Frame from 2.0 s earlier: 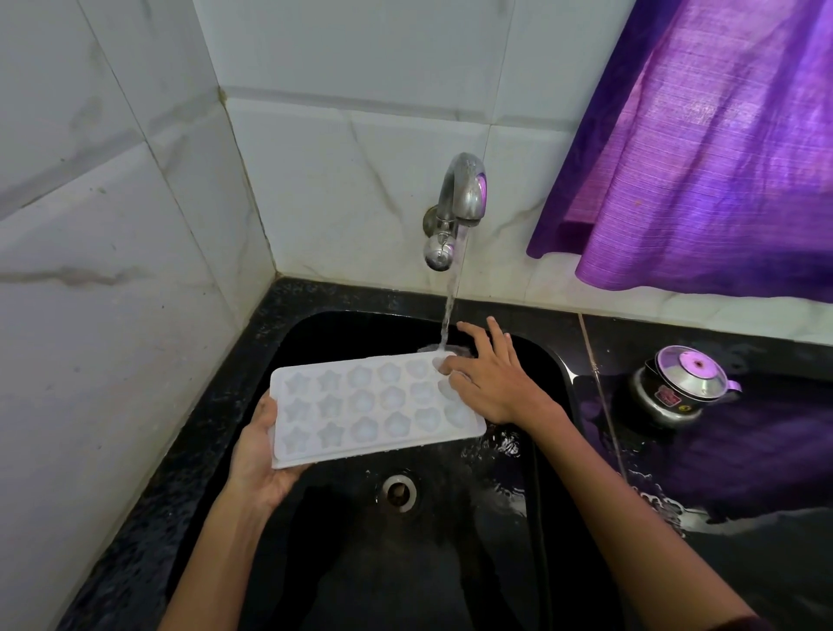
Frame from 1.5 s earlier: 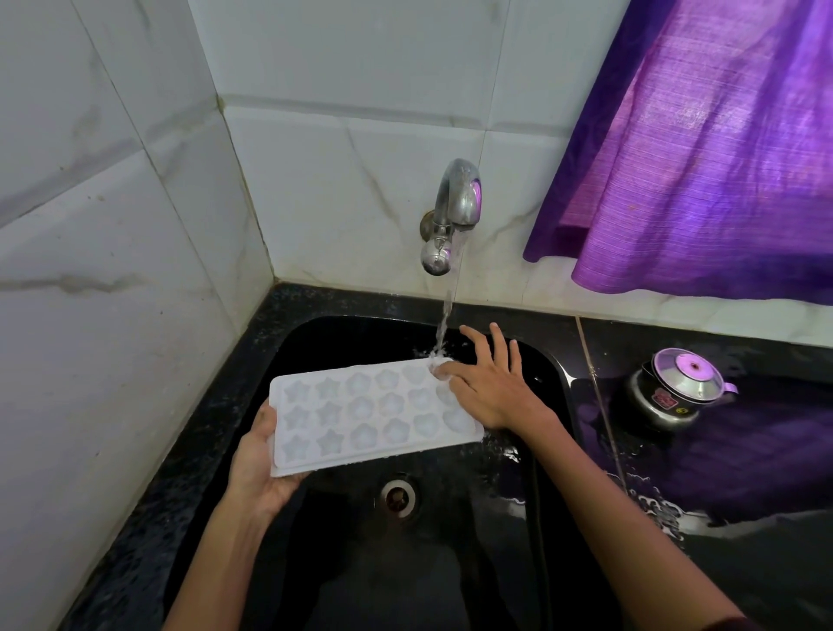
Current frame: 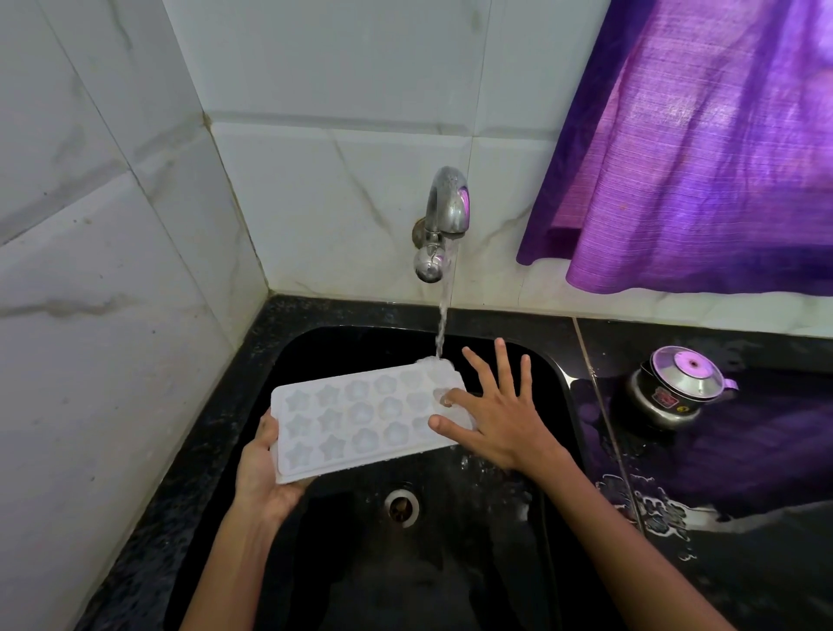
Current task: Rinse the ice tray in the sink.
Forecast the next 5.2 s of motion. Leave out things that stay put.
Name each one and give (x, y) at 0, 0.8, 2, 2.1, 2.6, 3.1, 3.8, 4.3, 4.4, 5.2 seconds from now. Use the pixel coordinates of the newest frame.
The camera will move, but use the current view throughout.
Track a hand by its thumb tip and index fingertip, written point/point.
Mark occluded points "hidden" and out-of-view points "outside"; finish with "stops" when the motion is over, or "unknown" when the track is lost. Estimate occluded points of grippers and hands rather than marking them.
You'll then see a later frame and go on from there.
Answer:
white plastic ice tray: (375, 419) (377, 418) (382, 406) (382, 404) (380, 410) (389, 413) (397, 422) (401, 420) (400, 417) (394, 416)
left hand: (275, 415)/(302, 399) (279, 413)/(303, 397) (284, 402)/(307, 390) (284, 401)/(306, 389) (282, 406)/(303, 394) (291, 406)/(313, 392) (300, 410)/(322, 393) (298, 411)/(322, 395) (298, 409)/(323, 393) (289, 408)/(316, 392)
right hand: (430, 417)/(435, 394) (420, 429)/(433, 389) (431, 447)/(443, 401) (432, 447)/(448, 400) (428, 452)/(446, 410) (446, 422)/(449, 419) (428, 393)/(430, 387) (427, 390)/(427, 384) (428, 386)/(429, 376) (436, 395)/(422, 395)

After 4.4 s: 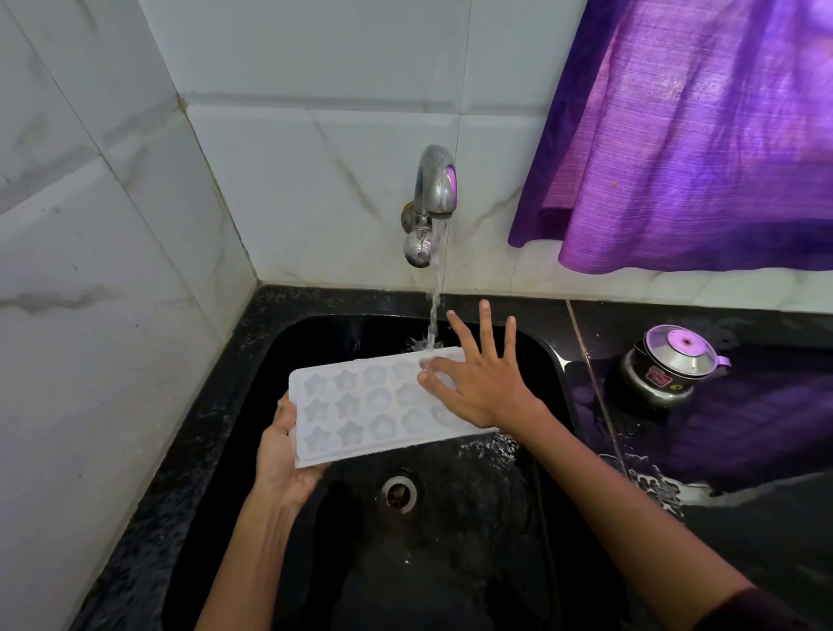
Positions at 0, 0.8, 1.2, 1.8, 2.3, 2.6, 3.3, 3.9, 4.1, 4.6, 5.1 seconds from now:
right hand: (421, 372)/(422, 363) (429, 381)/(415, 382) (420, 393)/(422, 390) (415, 401)/(422, 392) (413, 393)/(422, 389) (422, 397)/(421, 391) (433, 427)/(427, 410) (426, 435)/(432, 413) (419, 431)/(427, 409) (420, 436)/(430, 411) (418, 393)/(423, 375)

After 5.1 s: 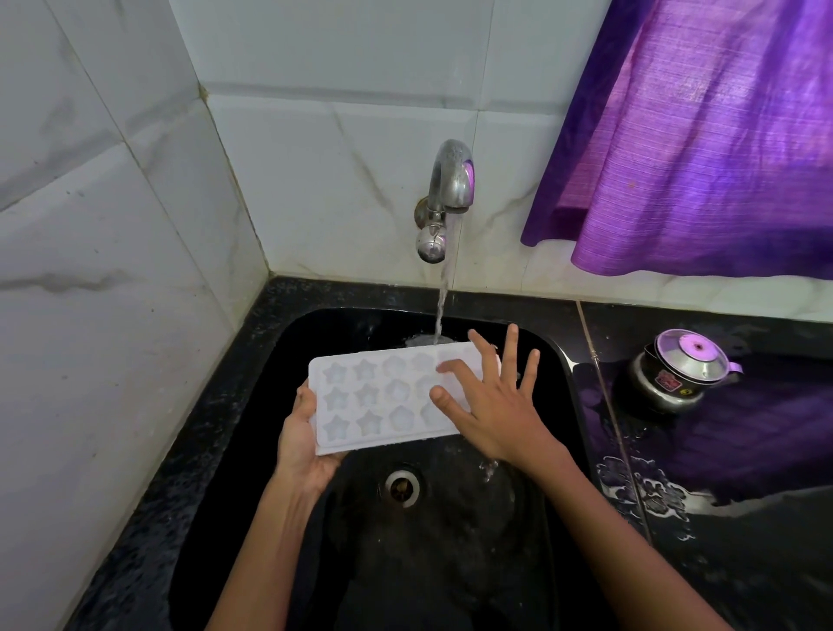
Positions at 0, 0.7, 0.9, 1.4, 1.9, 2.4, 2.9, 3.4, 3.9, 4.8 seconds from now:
right hand: (427, 387)/(431, 370) (405, 384)/(419, 366) (401, 384)/(417, 368) (403, 384)/(416, 369) (409, 403)/(418, 386) (405, 410)/(420, 389) (401, 410)/(420, 395) (416, 406)/(424, 384) (412, 443)/(422, 413) (405, 435)/(431, 410)

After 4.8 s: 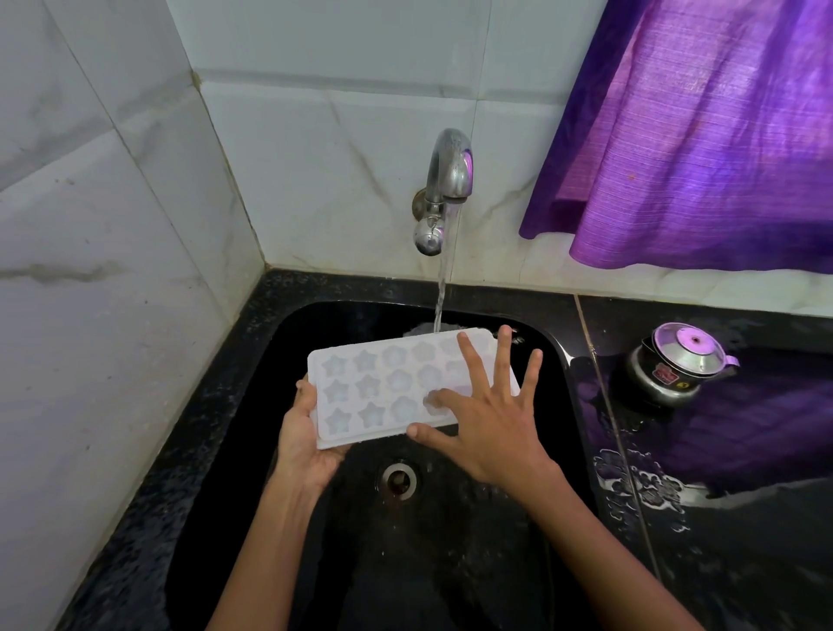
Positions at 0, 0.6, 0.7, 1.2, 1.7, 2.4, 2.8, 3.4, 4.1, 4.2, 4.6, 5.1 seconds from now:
white plastic ice tray: (414, 385) (434, 382) (438, 378) (450, 380) (448, 387) (441, 388) (437, 389) (442, 394) (439, 387) stops
left hand: (305, 378)/(343, 369) (328, 367)/(362, 360) (332, 363)/(366, 356) (354, 364)/(379, 358) (353, 367)/(378, 361) (344, 371)/(368, 363) (338, 374)/(364, 364) (337, 379)/(363, 366) (335, 376)/(365, 364) (330, 373)/(358, 359) stops
right hand: (402, 427)/(428, 403) (420, 423)/(440, 400) (425, 421)/(445, 395) (422, 373)/(426, 355) (397, 382)/(421, 361) (388, 404)/(410, 359) (410, 413)/(426, 373) (390, 435)/(414, 387) (380, 421)/(409, 387) (389, 416)/(409, 377) (395, 439)/(413, 405) (390, 440)/(420, 407)

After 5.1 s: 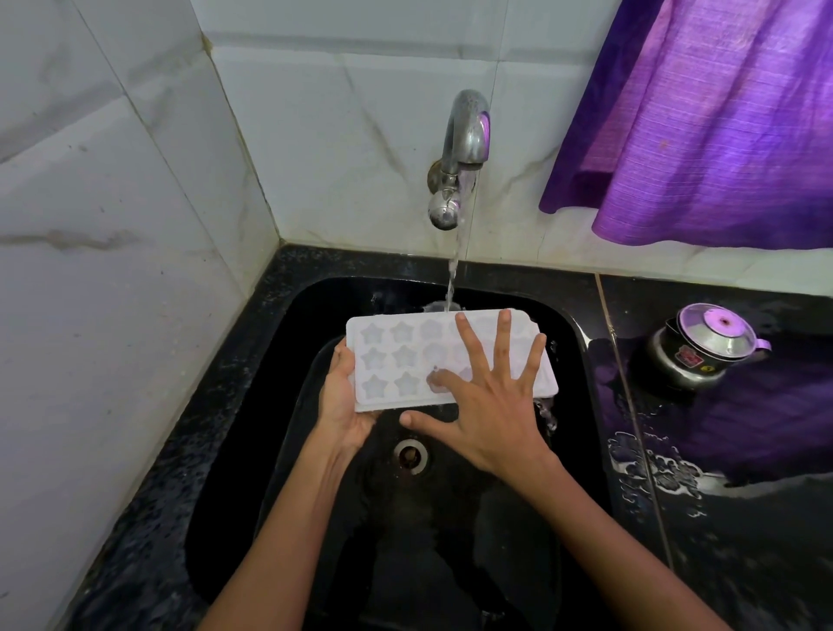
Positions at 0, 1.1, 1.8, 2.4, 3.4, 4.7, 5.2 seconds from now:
white plastic ice tray: (450, 359) (467, 364) (484, 383) (478, 384) (478, 382) (473, 374) (470, 366)
left hand: (345, 345)/(368, 332) (358, 353)/(387, 345) (379, 358)/(408, 355) (375, 357)/(397, 350) (369, 359)/(399, 354) (367, 358)/(393, 350) (365, 351)/(387, 343)
right hand: (399, 414)/(430, 383) (432, 396)/(447, 385) (393, 395)/(420, 352) (385, 397)/(415, 349) (406, 402)/(419, 375) (456, 380)/(423, 364) (449, 412)/(420, 388)

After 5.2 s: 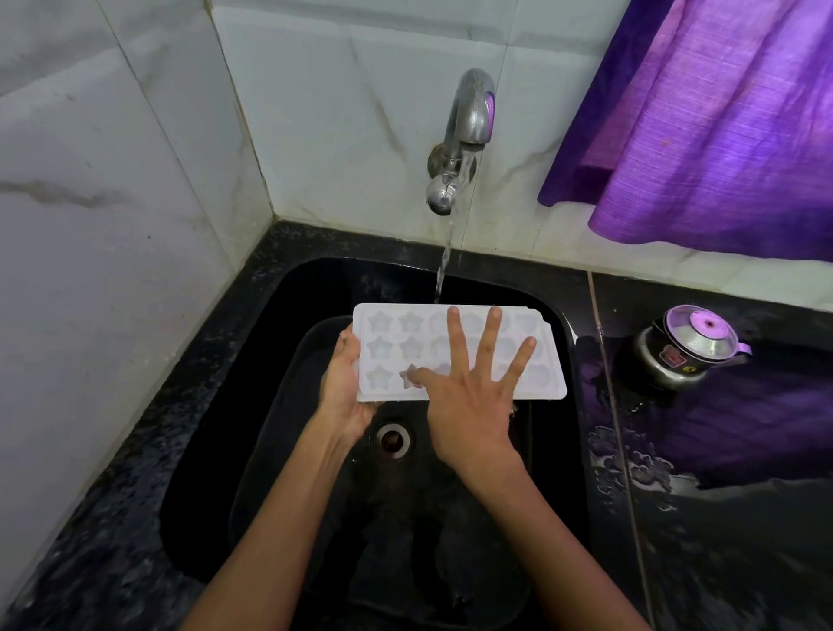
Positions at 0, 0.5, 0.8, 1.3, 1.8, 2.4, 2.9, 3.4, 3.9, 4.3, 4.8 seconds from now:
white plastic ice tray: (458, 353) (469, 358) (467, 359) (494, 374) (500, 357) (502, 355) (505, 352) (501, 353) (491, 354) (483, 352) (468, 351)
left hand: (354, 331)/(376, 324) (361, 337)/(385, 330) (358, 338)/(385, 329) (387, 337)/(418, 337) (400, 321)/(424, 318) (407, 319)/(430, 317) (404, 319)/(428, 317) (398, 322)/(422, 317) (389, 329)/(413, 324) (377, 328)/(402, 322) (370, 333)/(393, 328)
right hand: (434, 396)/(407, 371) (440, 407)/(412, 378) (426, 404)/(407, 387) (438, 350)/(412, 322) (447, 341)/(418, 309) (467, 329)/(429, 306) (457, 339)/(425, 311) (438, 354)/(423, 335) (418, 359)/(414, 345) (417, 362)/(396, 341) (407, 395)/(384, 367)

